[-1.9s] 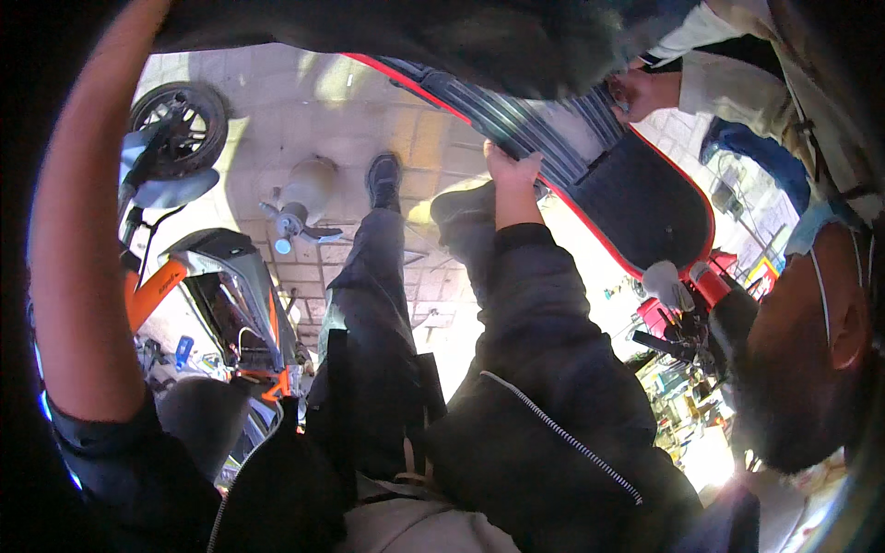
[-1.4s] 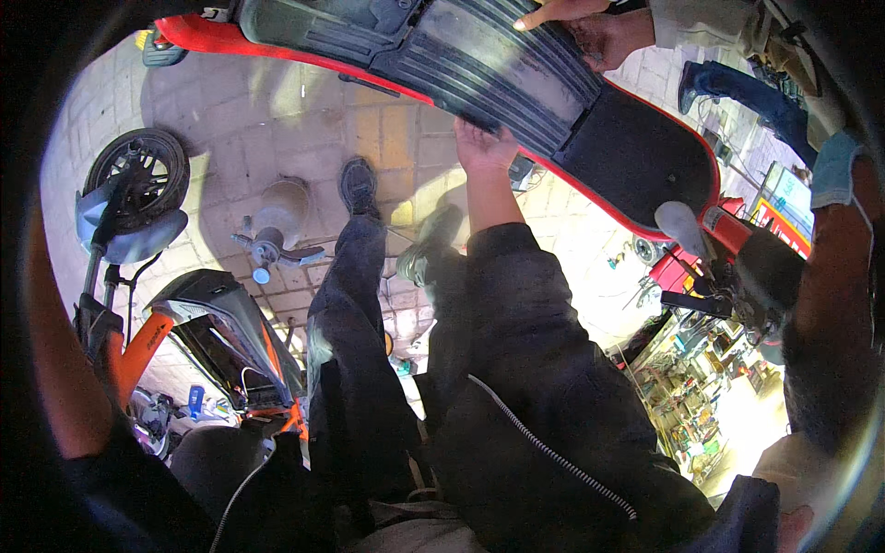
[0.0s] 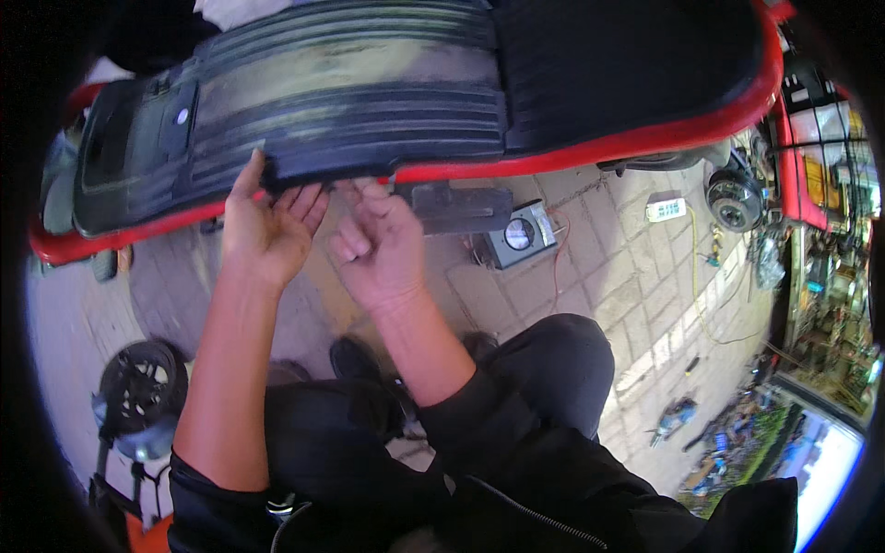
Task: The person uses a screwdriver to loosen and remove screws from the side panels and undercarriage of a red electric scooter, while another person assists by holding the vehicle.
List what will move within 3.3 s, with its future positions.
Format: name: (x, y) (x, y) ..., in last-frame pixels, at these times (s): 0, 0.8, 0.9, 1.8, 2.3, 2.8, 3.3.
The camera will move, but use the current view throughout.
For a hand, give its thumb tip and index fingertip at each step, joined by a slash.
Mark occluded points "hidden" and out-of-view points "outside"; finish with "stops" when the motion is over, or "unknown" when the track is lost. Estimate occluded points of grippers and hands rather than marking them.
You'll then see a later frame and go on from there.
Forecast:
black ribbed footboard panel: (304, 104) (348, 93) (355, 89) (355, 69) (307, 58) (345, 65) (331, 53)
left hand: (260, 150)/(293, 166) (280, 154)/(327, 174) (281, 152)/(328, 172) (294, 139)/(331, 161) (287, 115)/(327, 143) (269, 116)/(307, 131) (268, 115)/(296, 135)
right hand: (377, 196)/(362, 182) (360, 193)/(355, 191) (357, 192)/(355, 194) (534, 220)/(509, 233) (715, 196)/(683, 205) (584, 365)/(580, 365) (538, 375)/(538, 375)

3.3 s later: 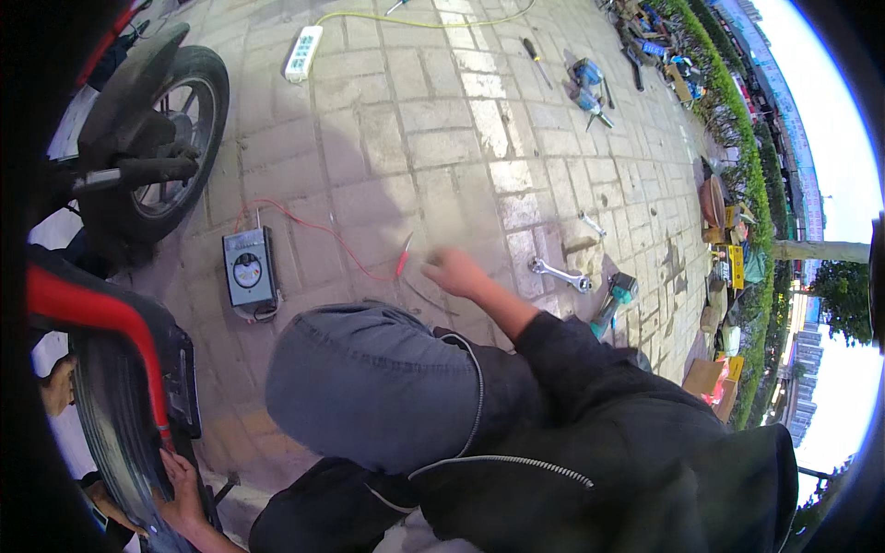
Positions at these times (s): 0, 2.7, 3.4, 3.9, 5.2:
black ribbed footboard panel: (113, 429) (134, 454) (140, 466) (128, 444) (139, 450)
long screwdriver with dark handle: hidden hidden hidden (475, 101) (224, 388)
left hand: (148, 477)/(162, 454) (193, 513)/(215, 507) (158, 468)/(163, 445) (149, 458)/(138, 419) (151, 459)/(137, 428)
right hand: (421, 272)/(428, 267) (587, 163)/(586, 152) (575, 148)/(578, 146) (502, 78)/(515, 80) (231, 394)/(252, 403)

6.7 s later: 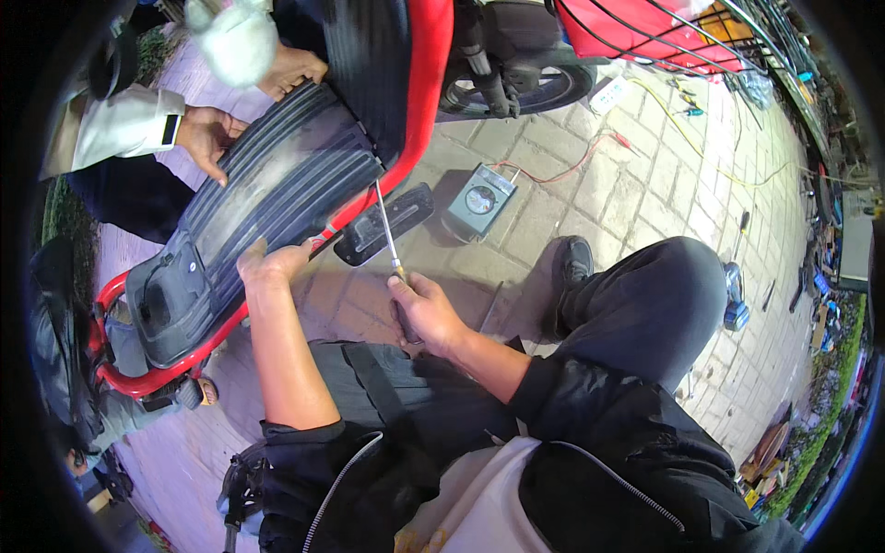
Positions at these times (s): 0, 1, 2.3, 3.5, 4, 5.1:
black ribbed footboard panel: (265, 187) (257, 195) (264, 203) (249, 228) (246, 228) (242, 224)
long screwdriver with dark handle: (394, 259) (366, 227) (416, 223) hidden (348, 272) (300, 291)
left hand: (263, 241)/(282, 214) (263, 235)/(276, 210) (274, 245)/(289, 224) (281, 231)/(286, 211) stops
right hand: (391, 278)/(393, 296) (357, 206)/(351, 225) (412, 236)/(429, 245) (414, 306)/(430, 297) (374, 298)/(365, 273) (306, 294)/(329, 285)

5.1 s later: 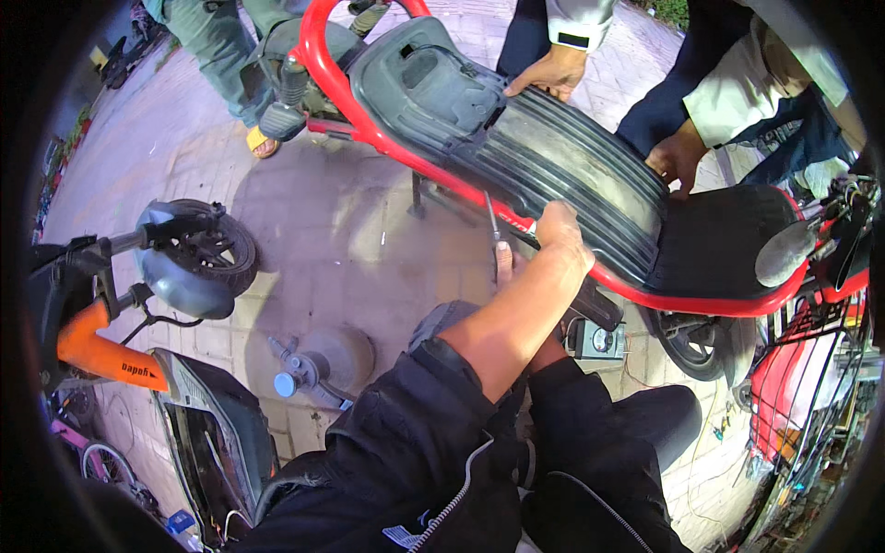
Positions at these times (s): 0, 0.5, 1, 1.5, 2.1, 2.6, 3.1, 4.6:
black ribbed footboard panel: (550, 163) (552, 159) (564, 168) (565, 168) (555, 160) (560, 165) (556, 164) (568, 169)
long screwdriver with dark handle: (496, 239) (550, 310) (605, 314) (606, 310) (596, 316) (518, 257) (505, 252) (607, 339)
left hand: (569, 207)/(575, 208) (568, 199)/(582, 192) (557, 194)/(569, 189) (560, 197)/(569, 193) (559, 192)/(574, 181) (576, 200)/(582, 188) (573, 206)/(578, 200) (568, 203)/(580, 194)
right hand: (506, 250)/(507, 264) (557, 327)/(555, 340) (601, 314)/(582, 326) (604, 308)/(587, 320) (583, 321)/(564, 334) (510, 294)/(517, 274) (497, 264)/(505, 273) (596, 356)/(572, 373)

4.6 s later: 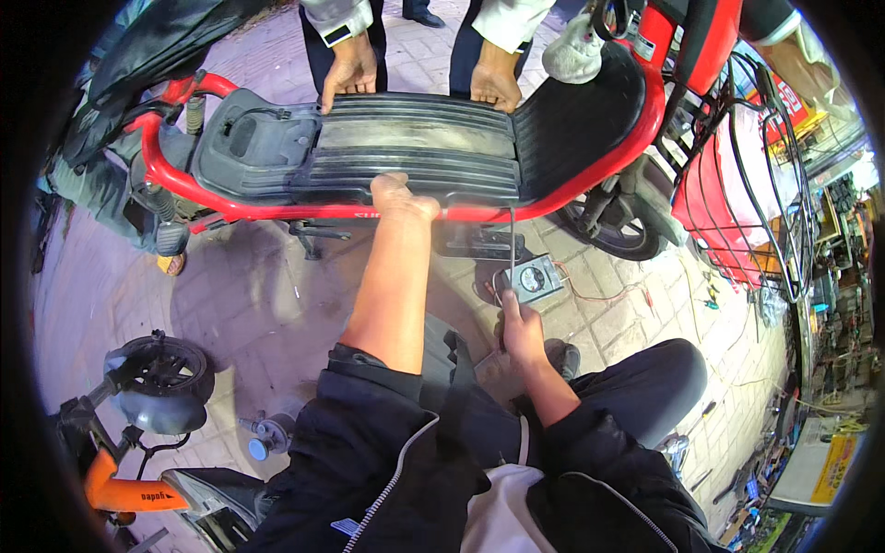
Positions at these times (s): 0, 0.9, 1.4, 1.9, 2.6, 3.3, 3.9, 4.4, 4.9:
black ribbed footboard panel: (390, 145) (379, 149) (370, 149) (367, 156) (379, 150) (383, 151) (379, 147) (375, 146) (369, 154)
long screwdriver with dark handle: (512, 271) (497, 267) (374, 237) (383, 262) (490, 275) (490, 265) (453, 308) (387, 243) (381, 250)
right hand: (509, 293)/(498, 320) (485, 290)/(481, 295) (389, 283)/(395, 260) (382, 284)/(390, 276) (485, 284)/(478, 309) (482, 271)/(476, 285) (452, 315)/(460, 323) (392, 267)/(398, 251) (387, 273)/(396, 263)

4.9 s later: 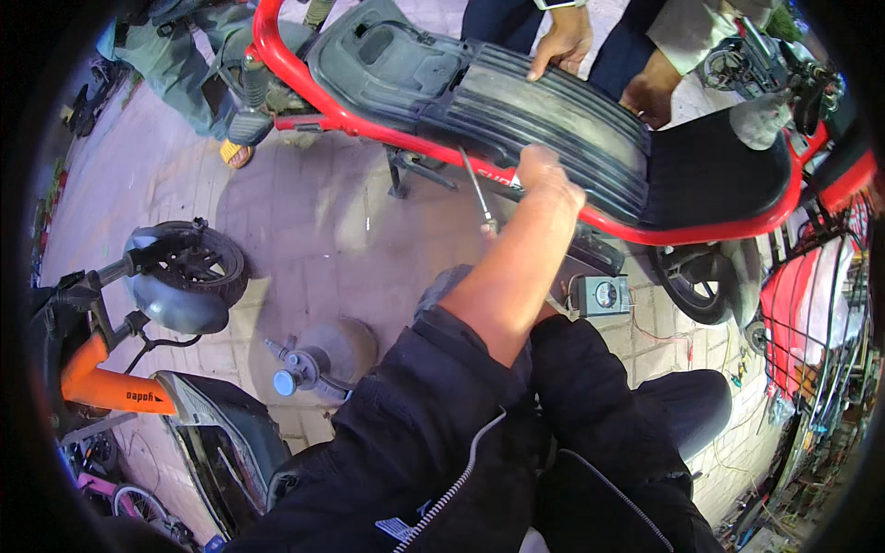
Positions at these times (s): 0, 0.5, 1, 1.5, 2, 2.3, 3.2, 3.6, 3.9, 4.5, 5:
black ribbed footboard panel: (519, 118) (525, 114) (526, 119) (522, 113) (514, 118) (521, 119) (540, 120) (529, 116) (526, 111) (510, 103) (516, 118)
long screwdriver with dark handle: (487, 216) (593, 282) (587, 269) (589, 283) (491, 190) (499, 208) (587, 311) (601, 282) (596, 270) (582, 260) (502, 192)
left hand: (547, 145)/(556, 134) (540, 145)/(550, 137) (533, 150)/(543, 147) (541, 142)/(552, 132) (545, 146)/(552, 139) (546, 145)/(554, 135) (555, 148)/(562, 143) (541, 151)/(549, 152) (537, 147)/(543, 145) (549, 151)/(560, 143) (542, 144)/(551, 133)
right hand: (487, 241)/(496, 234) (594, 301)/(573, 321) (569, 267)/(559, 281) (562, 302)/(567, 305) (521, 245)/(531, 241) (497, 239)/(504, 232) (573, 323)/(573, 331) (596, 293)/(582, 309) (587, 273)/(571, 288) (588, 285)/(579, 294) (521, 263)/(527, 260)

